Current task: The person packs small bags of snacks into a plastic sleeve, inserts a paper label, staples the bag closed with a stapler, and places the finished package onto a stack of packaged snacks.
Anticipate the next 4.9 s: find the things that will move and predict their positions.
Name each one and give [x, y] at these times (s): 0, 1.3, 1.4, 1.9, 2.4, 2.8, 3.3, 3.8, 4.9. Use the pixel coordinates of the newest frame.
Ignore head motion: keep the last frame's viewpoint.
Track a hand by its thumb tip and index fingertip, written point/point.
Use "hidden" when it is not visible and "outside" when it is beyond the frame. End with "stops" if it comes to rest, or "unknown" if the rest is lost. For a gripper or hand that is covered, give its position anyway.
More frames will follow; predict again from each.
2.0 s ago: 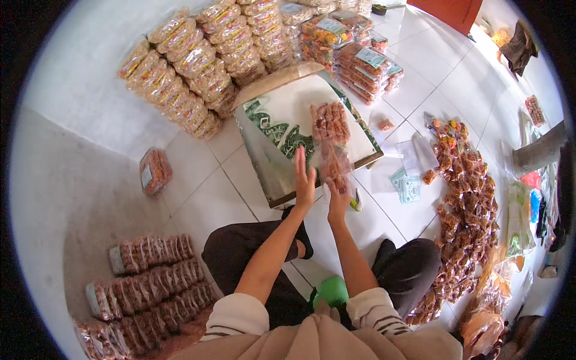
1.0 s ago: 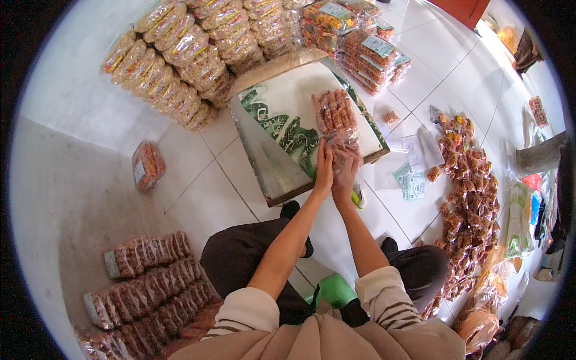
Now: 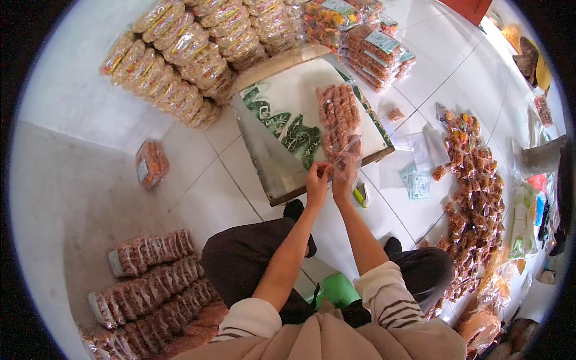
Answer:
bunch of small brown snack packets: hidden hidden hidden [457, 250] [468, 247] [495, 234] [425, 177] [355, 161] [365, 154]
left hand: [330, 165]/[329, 166] [458, 256]/[465, 248] [457, 256]/[459, 248] [450, 250]/[459, 242] [473, 241]/[473, 238] [495, 241]/[497, 229] [429, 204]/[433, 177] [339, 204]/[344, 168] [354, 135]/[363, 120]
right hand: [334, 164]/[340, 155] [501, 289]/[503, 281] [489, 294]/[490, 288] [448, 262]/[457, 254] [463, 251]/[474, 247] [492, 247]/[499, 242] [436, 203]/[438, 188] [366, 219]/[366, 216] [364, 170]/[369, 165]

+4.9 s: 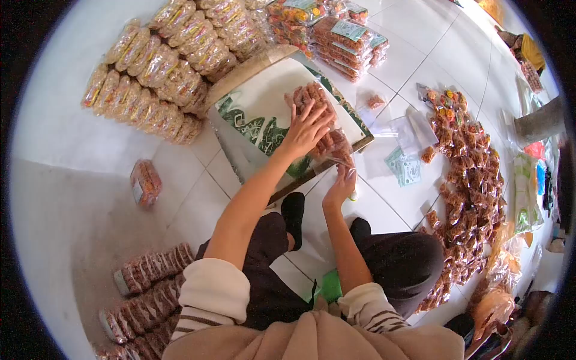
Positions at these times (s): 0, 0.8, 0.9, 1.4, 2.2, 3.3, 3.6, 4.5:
clear plastic sleeve of snack packets: [320, 121] [321, 120] [321, 120] [320, 118] [319, 117] [316, 114] [315, 118] [305, 114]
bunch of small brown snack packets: [339, 148] [341, 146] [341, 144] [341, 144] [343, 146] [342, 136] [339, 140] hidden
left hand: [325, 129]/[333, 114] [331, 130]/[337, 117] [332, 129]/[337, 116] [340, 132]/[344, 117] [339, 133]/[342, 115] [346, 135]/[347, 117] [344, 150]/[347, 127] [339, 145]/[344, 126]
right hand: [341, 164]/[347, 158] [344, 161]/[351, 144] [347, 163]/[355, 149] [352, 152]/[355, 145] [354, 138]/[355, 132] [349, 141]/[349, 133] [342, 156]/[354, 143] [335, 147]/[340, 132]

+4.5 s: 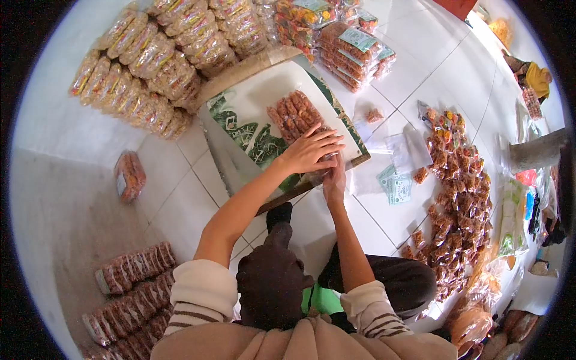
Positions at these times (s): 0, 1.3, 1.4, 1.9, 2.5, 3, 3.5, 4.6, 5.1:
left hand: [335, 164]/[343, 145] [296, 159]/[294, 157] [296, 160]/[291, 157] [293, 163]/[281, 148] [292, 166]/[294, 141] [295, 168]/[279, 143] [302, 164]/[278, 135] [399, 195]/[401, 176] [405, 190]/[408, 174]
right hand: [330, 163]/[337, 149] [301, 174]/[299, 161] [301, 176]/[301, 165] [305, 173]/[306, 161] [306, 155]/[312, 155] [299, 160]/[310, 149] [353, 218]/[348, 212] [406, 200]/[415, 200] [414, 196]/[418, 197]

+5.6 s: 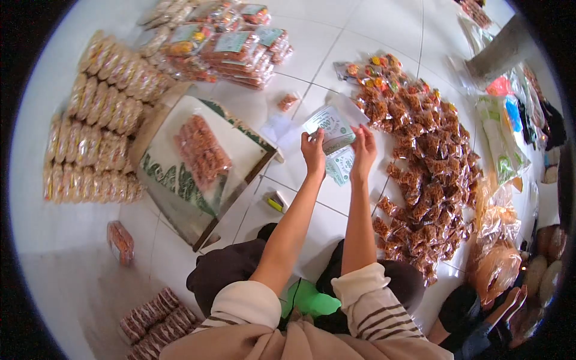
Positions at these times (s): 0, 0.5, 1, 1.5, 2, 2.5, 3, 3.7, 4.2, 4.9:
clear plastic sleeve of snack packets: [203, 153] [203, 153] [203, 153] [202, 153] [209, 152] [215, 149] [211, 147] [212, 141] stops
green and white paper label: [329, 130] [238, 179] [263, 219] [240, 198] [225, 175] [219, 183] [211, 171] [204, 160] [206, 159] [207, 157]
left hand: [323, 129]/[318, 131] [212, 194]/[203, 186] [224, 223]/[199, 208] [214, 220]/[206, 215] [222, 227]/[214, 226] [205, 167]/[194, 150] [192, 163]/[179, 150] [183, 147]/[180, 135] unknown
right hand: [360, 131]/[358, 126] [242, 200]/[241, 189] [264, 236]/[267, 224] [242, 212]/[243, 204] [230, 195]/[228, 187] [235, 218]/[226, 202] [218, 195]/[201, 180] [198, 184]/[190, 165] [203, 184]/[198, 163] [208, 185]/[203, 162]

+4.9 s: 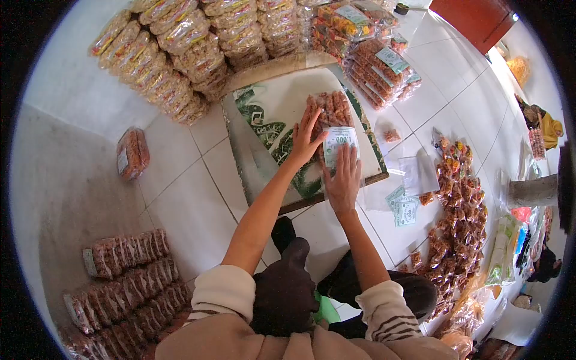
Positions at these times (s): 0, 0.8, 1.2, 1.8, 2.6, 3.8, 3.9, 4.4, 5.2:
clear plastic sleeve of snack packets: [335, 126] [336, 125] [336, 124] [335, 123] [339, 138] [343, 178] [345, 177] [339, 159] [312, 178]
green and white paper label: [339, 143] [340, 140] [339, 135] [337, 128] [340, 139] hidden hidden hidden hidden
right hand: [326, 169]/[342, 148] [327, 169]/[340, 143] [324, 160]/[341, 138] [322, 161]/[334, 138] [372, 189]/[374, 193] [391, 174]/[395, 141] [370, 176]/[375, 143] [364, 127]/[355, 130] [333, 146]/[340, 122]

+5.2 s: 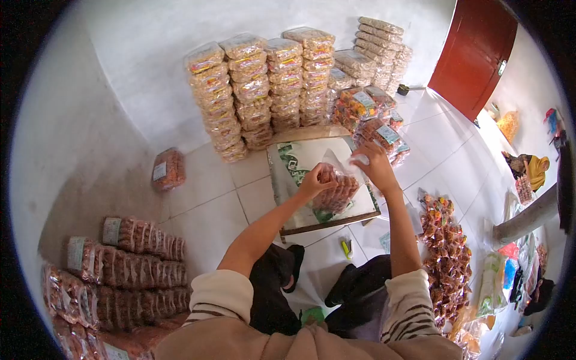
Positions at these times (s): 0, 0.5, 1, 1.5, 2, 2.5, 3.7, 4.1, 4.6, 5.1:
left hand: [336, 180]/[331, 170] [337, 185]/[332, 169] [337, 185]/[332, 165] [338, 186]/[330, 163] [338, 181]/[331, 162] [337, 182]/[338, 169] [347, 176]/[345, 167] [348, 166]/[345, 159] [348, 160]/[342, 154] [348, 162]/[347, 160]
right hand: [352, 163]/[355, 153] [352, 161]/[355, 148] [352, 151]/[354, 144] [352, 192]/[366, 181] [352, 191]/[363, 175] [348, 186]/[361, 168] [351, 176]/[361, 163] [352, 164]/[354, 158] [351, 157]/[353, 156] [349, 156]/[350, 151]

